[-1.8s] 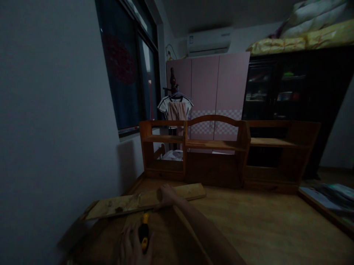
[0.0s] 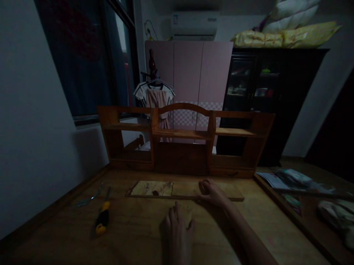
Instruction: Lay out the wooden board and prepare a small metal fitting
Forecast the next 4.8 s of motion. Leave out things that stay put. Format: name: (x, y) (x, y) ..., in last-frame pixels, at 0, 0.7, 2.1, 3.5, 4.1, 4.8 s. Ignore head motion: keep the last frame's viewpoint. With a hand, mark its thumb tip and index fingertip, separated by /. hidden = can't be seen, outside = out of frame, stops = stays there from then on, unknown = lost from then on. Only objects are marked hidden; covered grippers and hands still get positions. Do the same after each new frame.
small square wooden piece: (184, 215) (189, 211) (188, 211) (190, 212) stops
left hand: (186, 217)/(178, 204) (194, 214)/(183, 200) (191, 212)/(180, 199) (198, 214)/(184, 202) (196, 214)/(183, 203) (202, 214)/(188, 201)

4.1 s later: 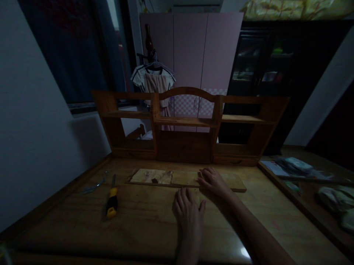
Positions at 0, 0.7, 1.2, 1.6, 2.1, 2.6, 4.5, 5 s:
right hand: (200, 179)/(200, 173) (199, 182)/(199, 176) (200, 187)/(198, 174) (200, 187)/(199, 172) (201, 186)/(200, 170) (201, 186)/(201, 171) (203, 174)/(202, 178) (204, 174)/(202, 179)

